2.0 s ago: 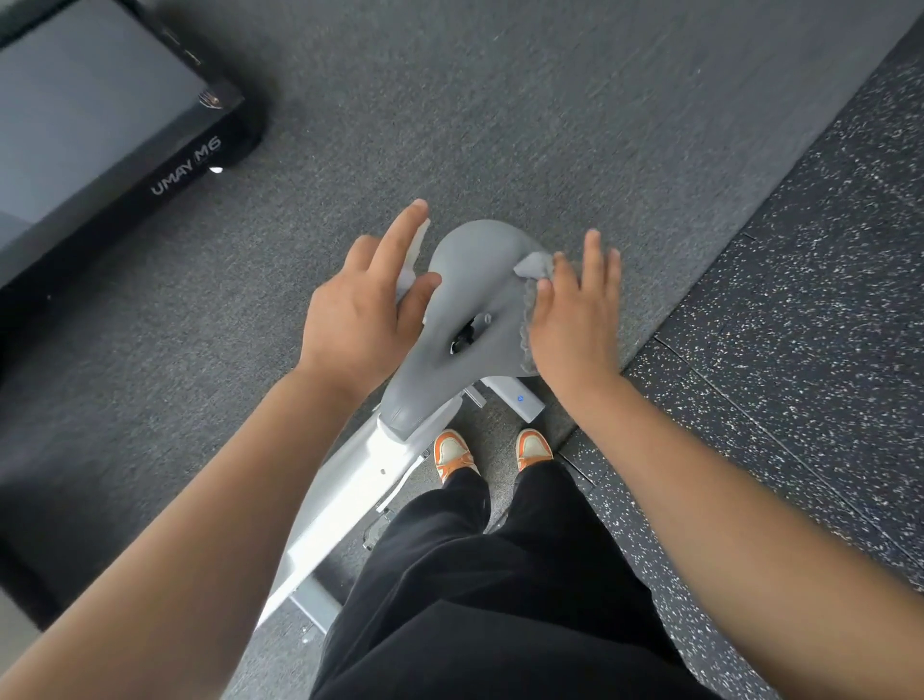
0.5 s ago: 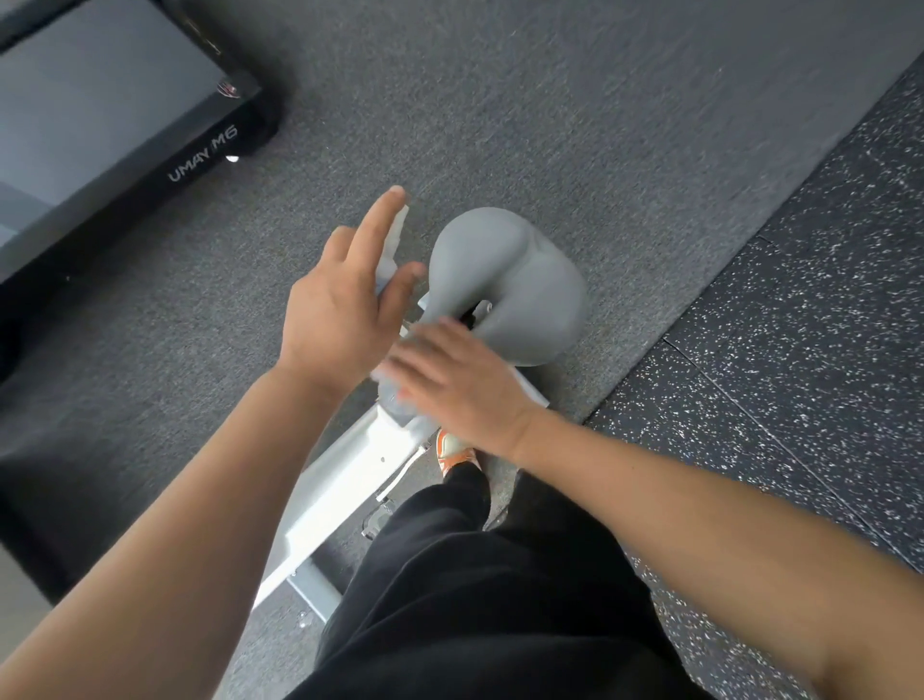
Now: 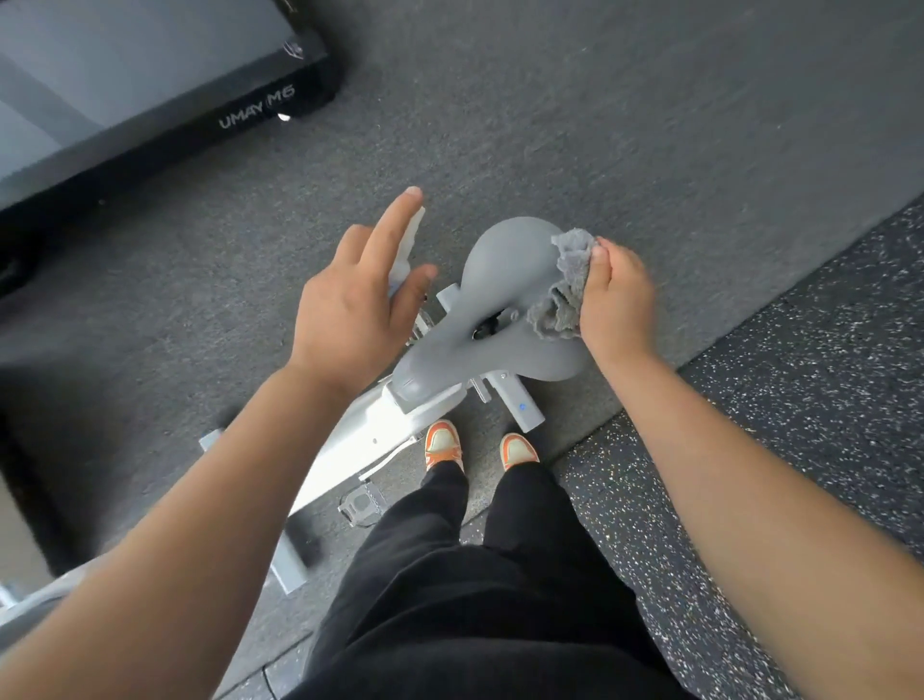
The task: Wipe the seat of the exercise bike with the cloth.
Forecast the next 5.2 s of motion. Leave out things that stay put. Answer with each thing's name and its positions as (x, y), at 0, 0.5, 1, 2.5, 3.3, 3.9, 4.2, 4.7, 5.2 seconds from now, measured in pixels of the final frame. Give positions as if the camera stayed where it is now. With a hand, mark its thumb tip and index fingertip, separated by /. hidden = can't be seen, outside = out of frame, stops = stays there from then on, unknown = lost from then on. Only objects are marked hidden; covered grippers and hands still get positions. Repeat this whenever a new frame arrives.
small white spray bottle: (403, 263) (418, 294) (323, 376) (403, 366) (421, 335) (412, 336) (403, 349) (405, 373) (417, 461)
grey cloth: (564, 289) (535, 285) hidden (571, 270) (569, 291) (578, 323) (547, 322) (550, 326) (524, 341)
left hand: (428, 263)/(402, 191) (444, 291)/(399, 230) (354, 361)/(282, 316) (431, 355)/(373, 306) (450, 325)/(393, 275) (439, 327)/(382, 273) (433, 337)/(371, 285) (435, 361)/(372, 306) (446, 462)/(382, 411)
right hand: (603, 249)/(594, 245) (488, 202)/(503, 227) (382, 392)/(395, 391) (606, 240)/(577, 250) (583, 285)/(595, 258) (567, 346)/(589, 297) (540, 344)/(538, 292) (543, 372)/(535, 321) (527, 386)/(509, 334)

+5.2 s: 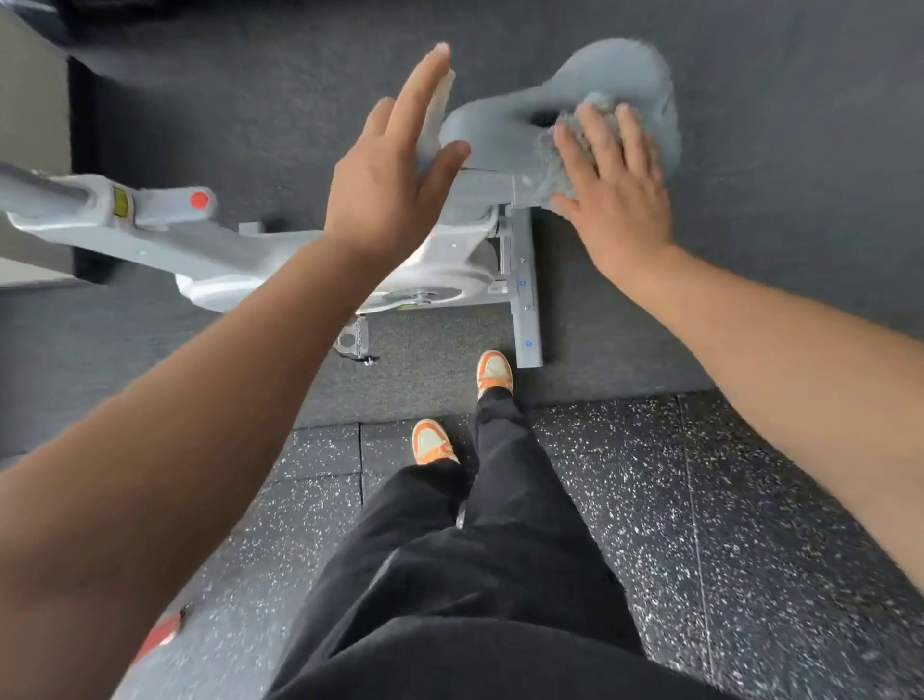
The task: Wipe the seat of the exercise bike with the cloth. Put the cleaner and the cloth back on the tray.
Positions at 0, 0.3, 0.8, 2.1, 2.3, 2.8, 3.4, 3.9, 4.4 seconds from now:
small white spray bottle: (432, 130) (450, 171) (524, 165) (459, 206) (419, 273) (249, 625) outside outside outside
grey cloth: (577, 144) (585, 161) (641, 144) (534, 138) (494, 163) (329, 416) outside outside outside
left hand: (457, 139)/(426, 54) (478, 181)/(447, 99) (562, 168)/(524, 91) (511, 196)/(442, 125) (468, 263)/(391, 197) (275, 621)/(140, 636) outside outside outside
right hand: (557, 199)/(568, 129) (567, 213)/(573, 144) (634, 158)/(653, 88) (542, 119)/(523, 90) (507, 147)/(487, 115) (309, 418)/(309, 388) outside outside outside

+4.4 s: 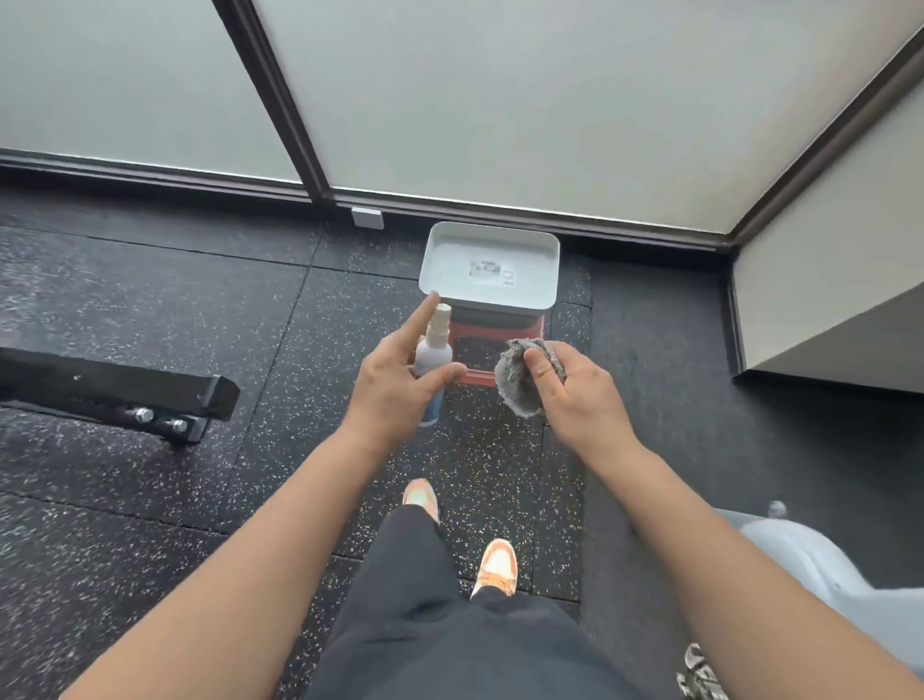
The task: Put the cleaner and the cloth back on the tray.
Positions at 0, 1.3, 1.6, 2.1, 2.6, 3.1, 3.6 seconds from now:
small white spray bottle: (433, 361) (446, 226) stops
grey cloth: (523, 375) (497, 239) (498, 240) (484, 247) (485, 260) stops
left hand: (464, 369)/(433, 291) (451, 219)/(452, 211) (448, 224)/(451, 217) (453, 244)/(446, 243) (480, 254)/(480, 251) (474, 268)/(474, 255) (483, 270)/(483, 259)
right hand: (535, 349)/(524, 354) (501, 223)/(504, 241) (500, 225)/(503, 241) (484, 242)/(485, 241) (497, 256)/(510, 259) (497, 264)/(498, 257) (489, 272)/(491, 267)

